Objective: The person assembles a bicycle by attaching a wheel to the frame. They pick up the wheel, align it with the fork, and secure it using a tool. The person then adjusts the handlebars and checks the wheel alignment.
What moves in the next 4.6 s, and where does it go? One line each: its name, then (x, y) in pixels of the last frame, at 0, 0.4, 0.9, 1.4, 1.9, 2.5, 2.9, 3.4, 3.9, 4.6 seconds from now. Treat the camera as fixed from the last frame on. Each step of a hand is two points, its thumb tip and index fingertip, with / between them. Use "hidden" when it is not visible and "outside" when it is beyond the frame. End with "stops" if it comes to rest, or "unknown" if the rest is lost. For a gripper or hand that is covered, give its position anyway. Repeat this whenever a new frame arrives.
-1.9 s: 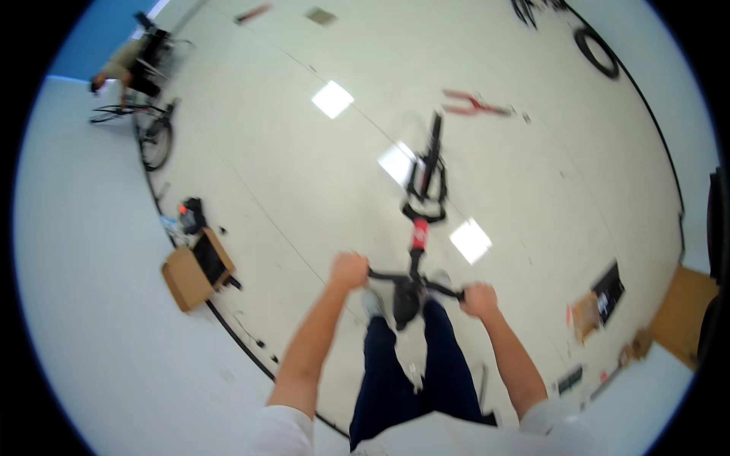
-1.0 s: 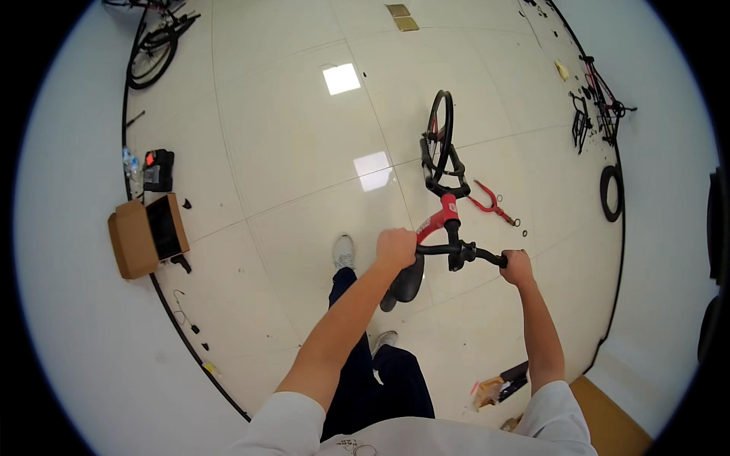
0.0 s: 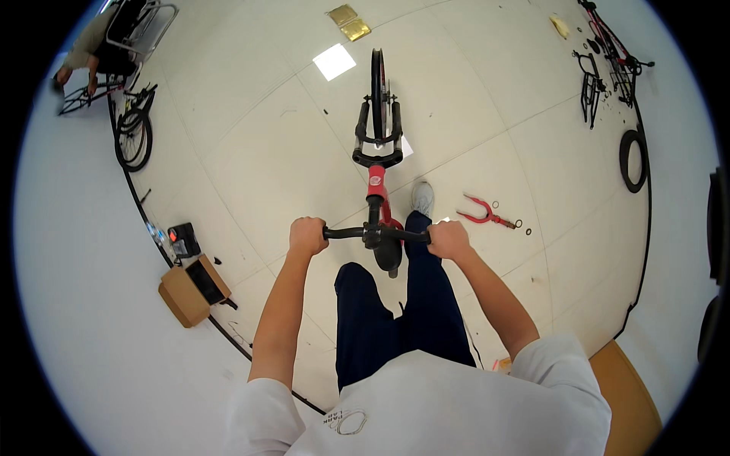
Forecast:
small red and black bicycle: (376, 182) (385, 121) (388, 56) outside outside outside outside outside outside outside
left hand: (320, 236)/(321, 234) (331, 177)/(330, 174) (336, 97)/(335, 95) (334, 23)/(334, 24) outside outside outside outside outside outside
right hand: (434, 242)/(436, 238) (453, 178)/(454, 178) (459, 109)/(458, 109) (449, 38)/(452, 38) outside outside outside outside outside outside

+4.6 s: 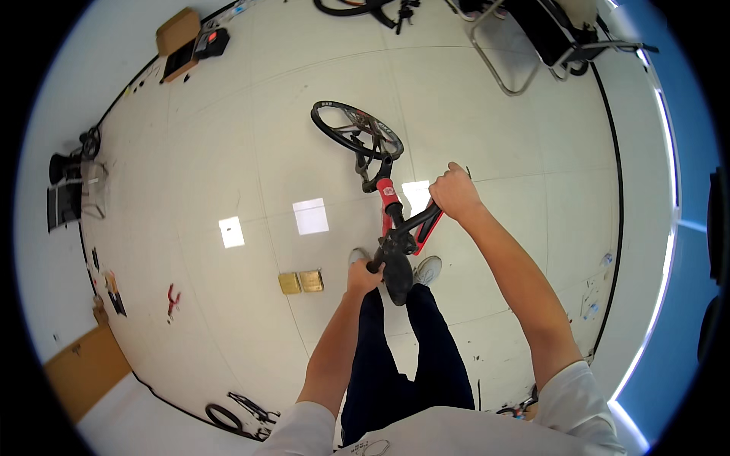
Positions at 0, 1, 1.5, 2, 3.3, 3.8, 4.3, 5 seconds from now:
small red and black bicycle: (388, 193) (311, 262) (333, 277) (333, 266) (328, 264) (325, 258) (307, 244) (290, 230)
left hand: (384, 266)/(376, 269) (298, 323)/(295, 320) (325, 345)/(322, 340) (324, 332)/(323, 331) (316, 331)/(315, 330) (316, 330)/(315, 328) (296, 312)/(292, 317) (276, 288)/(272, 295)
right hand: (443, 193)/(449, 201) (394, 266)/(400, 256) (417, 292)/(419, 292) (416, 283)/(417, 283) (412, 284)/(413, 282) (407, 282)/(408, 280) (389, 270)/(390, 265) (353, 248)/(364, 244)

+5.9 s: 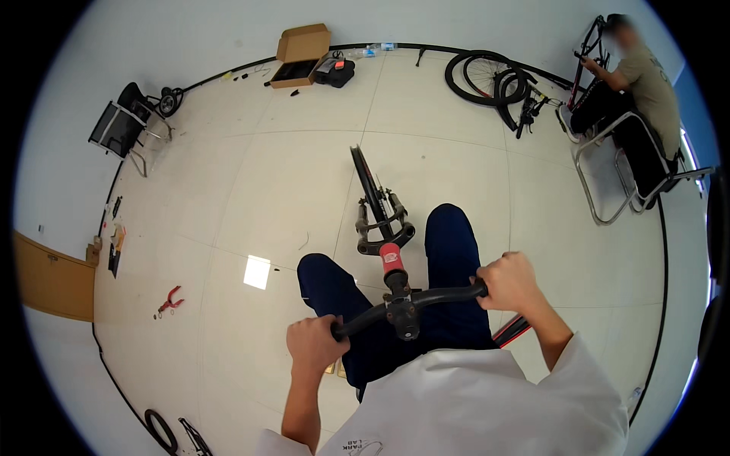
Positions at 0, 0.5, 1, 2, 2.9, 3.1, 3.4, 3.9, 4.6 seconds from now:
small red and black bicycle: (391, 259) (392, 242) (408, 246) (390, 246) (281, 181) (263, 168) (238, 158) (232, 166) (254, 163)
left hand: (342, 323)/(335, 328) (346, 309)/(334, 311) (379, 328)/(358, 341) (412, 354)/(407, 370) (283, 269)/(278, 293) (257, 247)/(250, 267) (208, 237)/(208, 232) (228, 237)/(221, 251) (215, 230)/(207, 244)
right hand: (482, 284)/(493, 284) (471, 269)/(486, 264) (515, 268)/(532, 263) (526, 207)/(537, 193) (383, 135)/(395, 128) (365, 128)/(377, 120) (334, 144)/(349, 137) (227, 115)/(235, 111) (227, 170)/(241, 159)

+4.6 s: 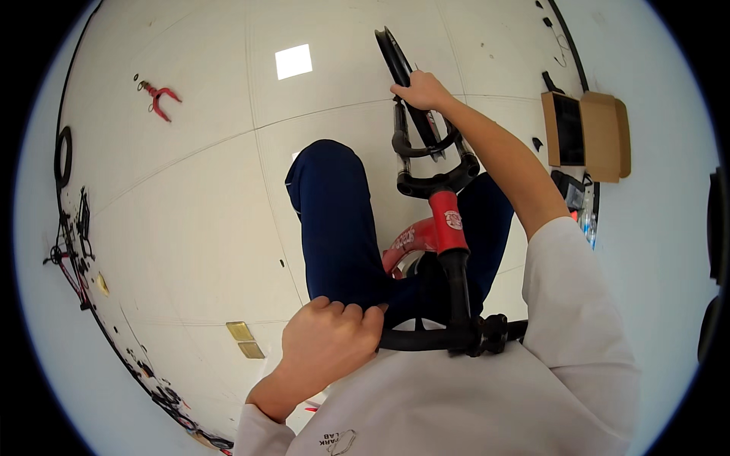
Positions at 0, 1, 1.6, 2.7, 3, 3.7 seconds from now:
small red and black bicycle: (448, 222) (470, 228) (458, 216) (464, 221) (453, 225) (474, 136)
left hand: (369, 316)/(352, 332) (358, 285)/(362, 300) (357, 266)/(350, 272) (374, 262)/(355, 279) (360, 289)/(351, 304) (418, 189)/(405, 203)
right hand: (391, 90)/(413, 93) (504, 118)/(500, 140) (467, 334)/(479, 328) (477, 311)/(486, 321) (477, 322)/(487, 333) (523, 250)/(533, 260)

